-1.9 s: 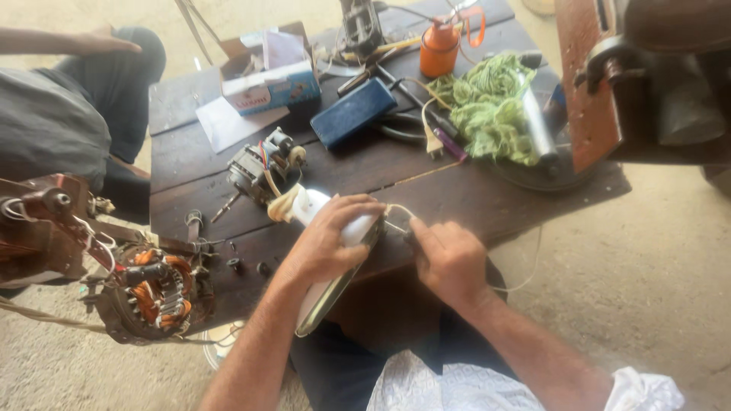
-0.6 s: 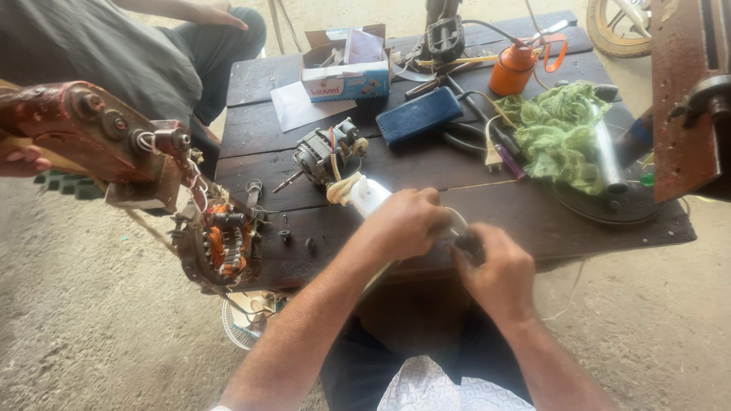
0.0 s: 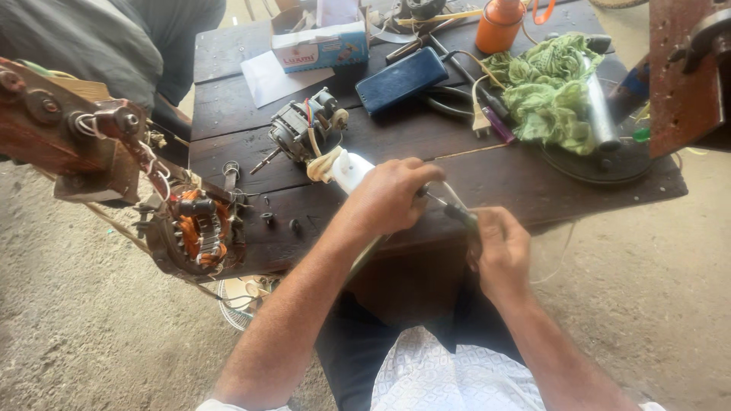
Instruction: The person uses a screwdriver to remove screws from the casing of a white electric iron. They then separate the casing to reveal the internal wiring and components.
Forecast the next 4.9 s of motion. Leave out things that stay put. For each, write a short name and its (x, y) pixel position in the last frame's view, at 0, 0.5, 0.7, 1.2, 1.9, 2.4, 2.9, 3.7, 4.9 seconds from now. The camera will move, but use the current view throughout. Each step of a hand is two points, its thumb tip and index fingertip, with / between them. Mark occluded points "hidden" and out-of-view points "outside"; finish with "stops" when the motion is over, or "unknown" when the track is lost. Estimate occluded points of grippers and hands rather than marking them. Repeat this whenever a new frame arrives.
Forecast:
white appliance casing with metal base plate: (363, 194) (361, 186) (362, 182) (359, 183) (361, 181) stops
right hand: (484, 210)/(468, 220) (480, 217)/(463, 213) (471, 222)/(473, 209) (474, 224)/(472, 210) (466, 226)/(473, 213) (466, 223)/(467, 215) (470, 225)/(479, 216) (477, 218)/(469, 208) (484, 214)/(477, 206)

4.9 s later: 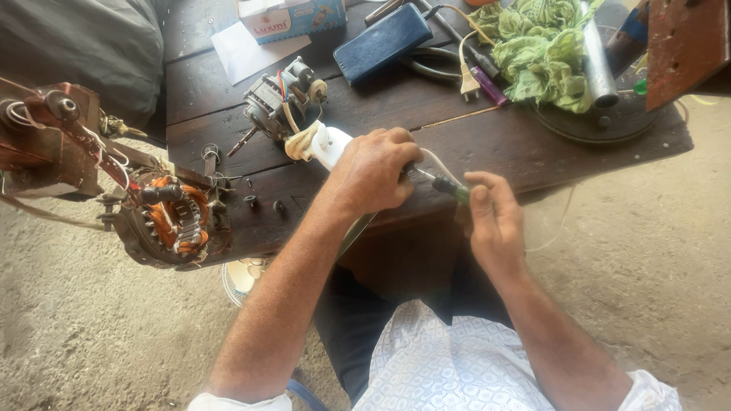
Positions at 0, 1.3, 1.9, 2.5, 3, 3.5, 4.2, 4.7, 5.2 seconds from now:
white appliance casing with metal base plate: (339, 160) (336, 157) (355, 183) (358, 198) (358, 207) (360, 210) (356, 214) stops
green-handled screwdriver: (447, 187) (450, 191) (455, 198) (436, 201) (439, 206) (443, 207) (426, 214) stops
left hand: (404, 178)/(421, 156) (414, 167)/(426, 154) (285, 186)/(286, 171) (394, 172)/(379, 134) (395, 184)/(400, 150) (397, 188)/(406, 152) stops
right hand: (472, 192)/(466, 183) (462, 207)/(462, 189) (468, 209)/(465, 196) (443, 210)/(444, 194) (453, 211)/(447, 200) (462, 211)/(451, 205) (436, 217)/(422, 224) (433, 216)/(421, 222) (434, 215)/(434, 206)

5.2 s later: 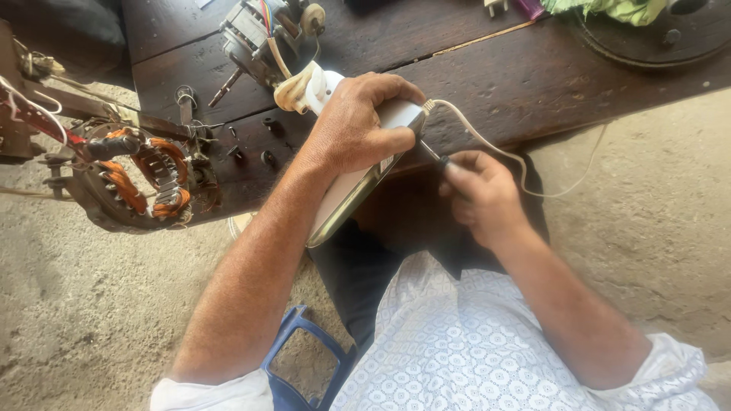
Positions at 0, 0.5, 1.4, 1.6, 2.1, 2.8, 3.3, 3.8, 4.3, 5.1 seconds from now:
white appliance casing with metal base plate: (359, 171) (361, 170) (367, 169) (366, 171) (367, 168) (364, 172) (367, 173) (364, 169) (355, 120) (366, 140)
green-handled screwdriver: (443, 164) (451, 167) (448, 156) (452, 157) (445, 162) (443, 164) (446, 161) (450, 167) (458, 170) (474, 186)
left hand: (401, 137)/(417, 98) (403, 141)/(420, 104) (409, 135)/(423, 100) (409, 134)/(422, 100) (412, 131)/(423, 100) (409, 135)/(418, 104) (413, 135)/(421, 106) (411, 137)/(418, 105) (425, 136)/(435, 120) (434, 148)/(423, 128)
right hand: (449, 169)/(449, 158) (446, 174)/(457, 163) (456, 154)/(451, 169) (448, 160)/(455, 150) (451, 156)/(444, 176) (445, 164)/(449, 174) (446, 163)/(462, 168) (438, 171)/(458, 164) (454, 177)/(473, 166) (466, 188)/(483, 170)

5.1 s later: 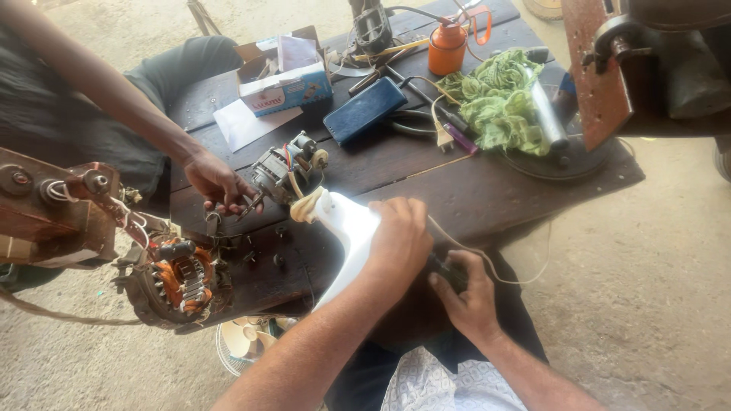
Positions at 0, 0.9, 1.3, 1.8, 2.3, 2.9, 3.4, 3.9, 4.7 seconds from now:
white appliance casing with metal base plate: (354, 237) (343, 225) (342, 223) (346, 230) (349, 234) (348, 233) (350, 233) (358, 253) (358, 253)
green-handled screwdriver: (445, 271) (431, 264) (428, 258) (432, 256) (440, 257) (440, 253) (438, 257) (475, 255) (505, 225)
black rubber foot with screw: hidden hidden hidden hidden hidden hidden hidden (328, 230) (259, 241)
left hand: (410, 241)/(400, 226) (404, 223)/(411, 219) (405, 230)/(417, 224) (402, 235)/(400, 229) (395, 243)/(388, 227) (401, 235)/(393, 228) (403, 234)/(396, 228) (327, 238)/(329, 233) (272, 246)/(252, 222)
right hand: (439, 272)/(450, 257) (435, 272)/(445, 259) (434, 262)/(445, 248) (440, 255)/(449, 247) (443, 261)/(449, 248) (441, 259)/(448, 244) (449, 258)/(450, 249) (497, 258)/(494, 253) (521, 221)/(522, 226)

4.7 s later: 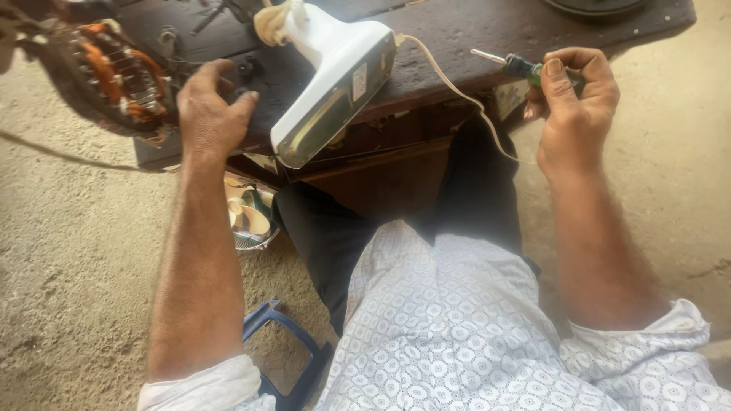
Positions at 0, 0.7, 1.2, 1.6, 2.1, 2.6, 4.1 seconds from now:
white appliance casing with metal base plate: (337, 82) (337, 82) (339, 86) (348, 64) (350, 60) (355, 40) (314, 52)
green-handled screwdriver: (529, 70) (515, 54) (400, 131) (395, 145) (389, 137) (392, 111) (368, 116)
left hand: (252, 99)/(228, 67) (292, 59)/(291, 56) (371, 106)/(375, 43) (366, 65)/(382, 23) (316, 70)/(309, 63) (319, 55)/(353, 90) (257, 34)/(293, 8)
right hand: (551, 60)/(551, 70) (531, 81)/(532, 43) (412, 147)/(405, 124) (400, 154)/(397, 131) (396, 149)/(393, 127) (396, 119)/(389, 98) (379, 128)/(370, 105)

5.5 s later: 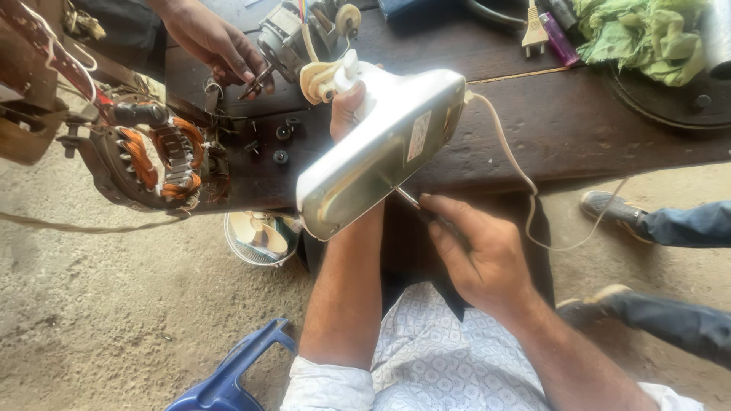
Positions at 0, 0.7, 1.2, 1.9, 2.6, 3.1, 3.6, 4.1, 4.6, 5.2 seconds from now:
white appliance casing with metal base plate: (383, 139) (390, 148) (397, 150) (410, 148) (409, 143) (408, 143) (409, 151) (389, 152) (366, 123) (287, 129)
green-handled screwdriver: (425, 212) (422, 222) (420, 224) (422, 216) (442, 224) (433, 215) (434, 224) (439, 219) (442, 189) (423, 156)
left hand: (352, 95)/(374, 73) (360, 99)/(383, 68) (366, 106)/(385, 72) (371, 107)/(413, 88) (374, 99)/(413, 78) (376, 104)/(413, 85) (368, 100)/(381, 87) (354, 131)/(371, 108) (295, 239)/(327, 146) (261, 147)/(228, 107)
right hand: (436, 224)/(427, 201) (434, 233)/(426, 210) (433, 234)/(418, 215) (433, 241)/(425, 214) (446, 219)/(428, 206) (441, 232)/(424, 207) (437, 233)/(436, 213) (455, 230)/(437, 206) (462, 207)/(444, 183) (423, 161)/(428, 154)

